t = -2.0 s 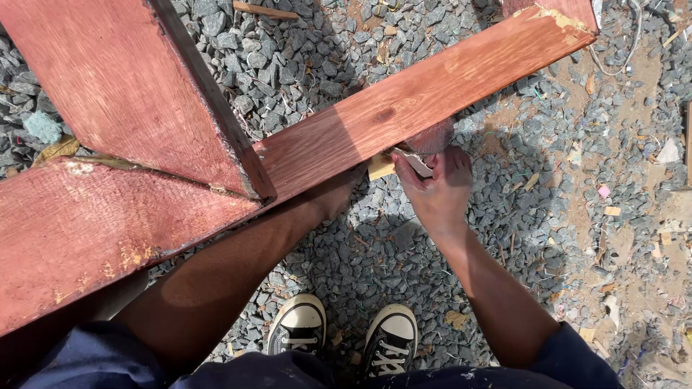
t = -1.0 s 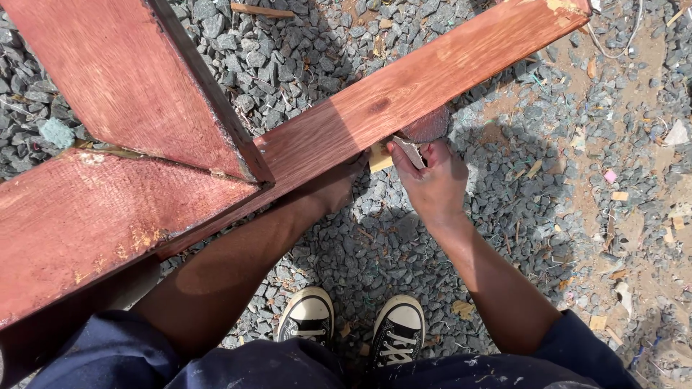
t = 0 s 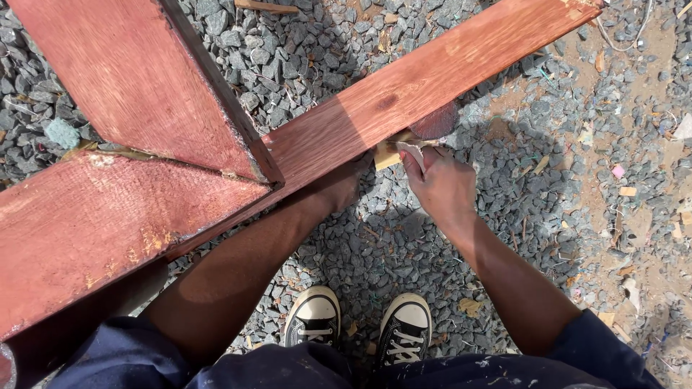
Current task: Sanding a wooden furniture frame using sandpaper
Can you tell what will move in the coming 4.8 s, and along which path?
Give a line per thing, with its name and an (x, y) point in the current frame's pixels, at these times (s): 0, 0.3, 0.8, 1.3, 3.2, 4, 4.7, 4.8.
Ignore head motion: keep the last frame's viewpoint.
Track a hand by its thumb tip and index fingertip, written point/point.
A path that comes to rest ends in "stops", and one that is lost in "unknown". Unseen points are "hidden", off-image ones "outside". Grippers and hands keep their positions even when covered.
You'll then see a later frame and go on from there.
folded piece of sandpaper: (412, 153) (415, 148) (431, 160) (427, 146) (396, 176) (390, 158) (400, 146) (403, 153)
left hand: (376, 175)/(387, 140) (378, 177)/(389, 143) (390, 181)/(403, 149) (395, 170)/(408, 139) (355, 181)/(355, 172) (381, 163)/(383, 149) (385, 159)/(392, 145) (381, 165)/(390, 157)
right hand: (400, 158)/(421, 173) (400, 150)/(421, 167) (440, 155)/(448, 170) (433, 141)/(428, 133) (402, 201)/(398, 177) (395, 177)/(403, 176) (397, 163)/(409, 163) (396, 161)/(408, 164)

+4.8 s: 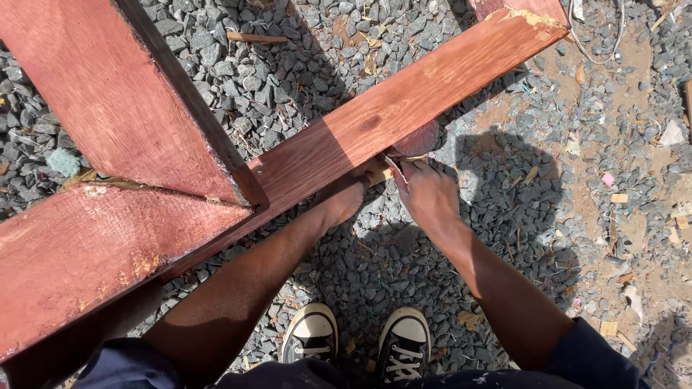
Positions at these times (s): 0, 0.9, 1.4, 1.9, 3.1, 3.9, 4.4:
folded piece of sandpaper: (396, 170) (396, 171) (401, 167) (445, 172) (421, 170) (419, 161) (420, 168)
left hand: (376, 182)/(384, 174) (359, 200)/(366, 188) (378, 191)/(379, 175) (388, 162)/(387, 155) (387, 157)/(364, 85) (402, 161)/(367, 84) (390, 159)/(367, 84)
right hand: (389, 178)/(401, 180) (395, 177)/(402, 171) (413, 184)/(411, 181) (457, 171)/(450, 159) (414, 187)/(423, 157) (404, 173)/(424, 139) (417, 185)/(426, 163)

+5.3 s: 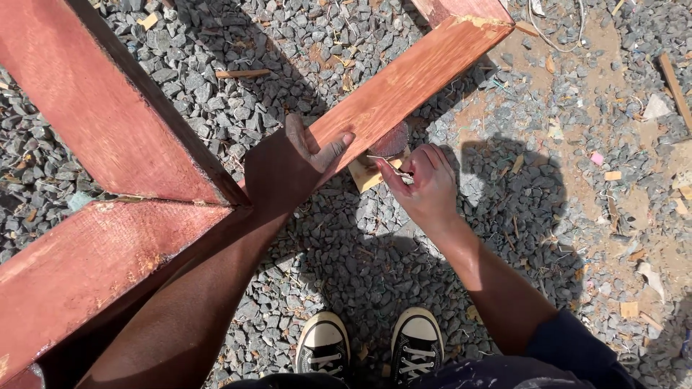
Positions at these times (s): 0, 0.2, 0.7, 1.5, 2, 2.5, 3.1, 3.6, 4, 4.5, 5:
folded piece of sandpaper: (391, 165) (392, 165) (383, 170) (396, 169) (403, 161) (392, 164) (397, 160) (407, 170) (419, 167) (409, 152) (408, 165)
left hand: (350, 137)/(305, 147) (348, 136)/(304, 148) (345, 139)/(306, 152) (371, 149)/(333, 123) (369, 143)/(324, 139) (367, 142)/(323, 139) (367, 137)/(322, 138) (364, 135)/(323, 133) (393, 199)/(376, 177) (376, 185)/(380, 174) (375, 178)/(375, 163)
right hand: (381, 162)/(407, 175) (380, 162)/(409, 175) (371, 165)/(399, 180) (414, 174)/(411, 161) (379, 163)/(422, 129) (368, 162)/(429, 115) (377, 164)/(437, 119) (394, 171)/(429, 132) (413, 161)/(435, 149) (397, 160)/(395, 134) (394, 164)/(393, 141)

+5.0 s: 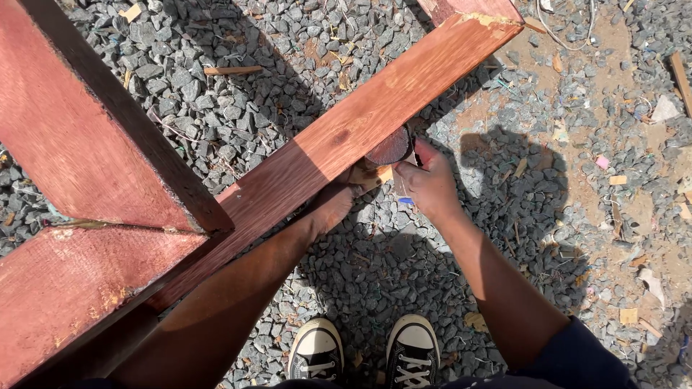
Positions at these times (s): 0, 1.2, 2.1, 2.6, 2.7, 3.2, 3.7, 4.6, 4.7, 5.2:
folded piece of sandpaper: (407, 171) (391, 194) (371, 183) (371, 179) (373, 180) (366, 185) (371, 185) (372, 173) stops
left hand: (371, 185)/(372, 168) (380, 194)/(368, 168) (340, 133)/(341, 115) (360, 141)/(330, 106) (363, 143)/(331, 107) (362, 142)/(331, 105) (378, 212)/(381, 205) (365, 187)/(365, 157) (369, 196)/(368, 165) (372, 182)/(364, 142)
right hand: (392, 170)/(391, 145) (393, 202)/(409, 185) (373, 198)/(379, 184) (374, 194)/(386, 203) (370, 194)/(384, 201) (369, 198)/(379, 202) (365, 192)/(374, 194) (377, 180)/(377, 184) (388, 178)/(389, 182) (375, 179)/(381, 184)

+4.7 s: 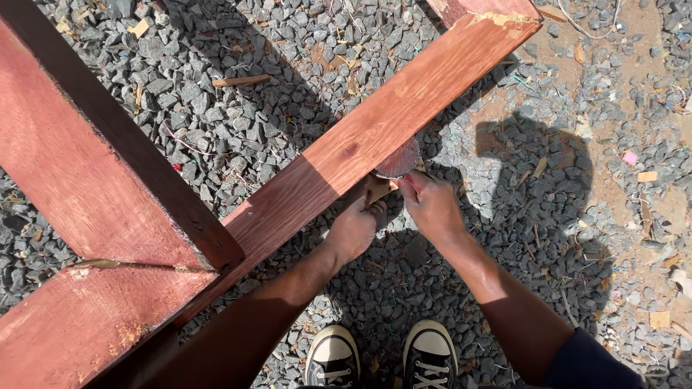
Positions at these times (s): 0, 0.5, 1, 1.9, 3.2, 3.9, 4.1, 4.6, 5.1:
folded piece of sandpaper: (389, 178) (384, 178) (383, 178) (421, 167) (404, 179) (420, 204) (407, 228) (385, 212) (387, 201)
left hand: (381, 204)/(379, 171) (384, 189)/(375, 148) (393, 184)/(391, 176) (410, 210)/(382, 167) (407, 209)/(381, 165) (402, 223)/(410, 227) (374, 170)/(384, 158) (331, 149)/(307, 170) (332, 151)/(307, 170)
right hand: (399, 184)/(401, 189) (386, 186)/(393, 191) (386, 189)/(393, 195) (413, 168)/(423, 175) (390, 202)/(401, 171) (414, 214)/(418, 191) (395, 216)/(406, 193) (387, 216)/(388, 201) (389, 195)/(405, 210)

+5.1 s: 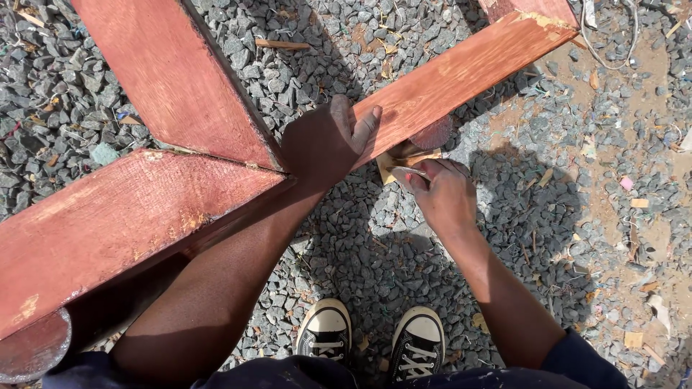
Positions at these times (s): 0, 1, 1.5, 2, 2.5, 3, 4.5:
folded piece of sandpaper: (408, 177) (415, 163) (399, 172) (401, 200) (401, 171) (393, 172) (438, 153)
left hand: (377, 108)/(345, 126) (380, 111)/(347, 128) (381, 112)/(347, 124) (382, 112)/(346, 125) (383, 111)/(347, 128) (380, 105)/(347, 128) (403, 152)/(375, 84)
right hand: (410, 171)/(424, 187) (399, 152)/(413, 165) (404, 144)/(403, 163) (408, 200)/(417, 190) (400, 168)/(414, 200) (395, 151)/(394, 189) (425, 174)/(447, 144)

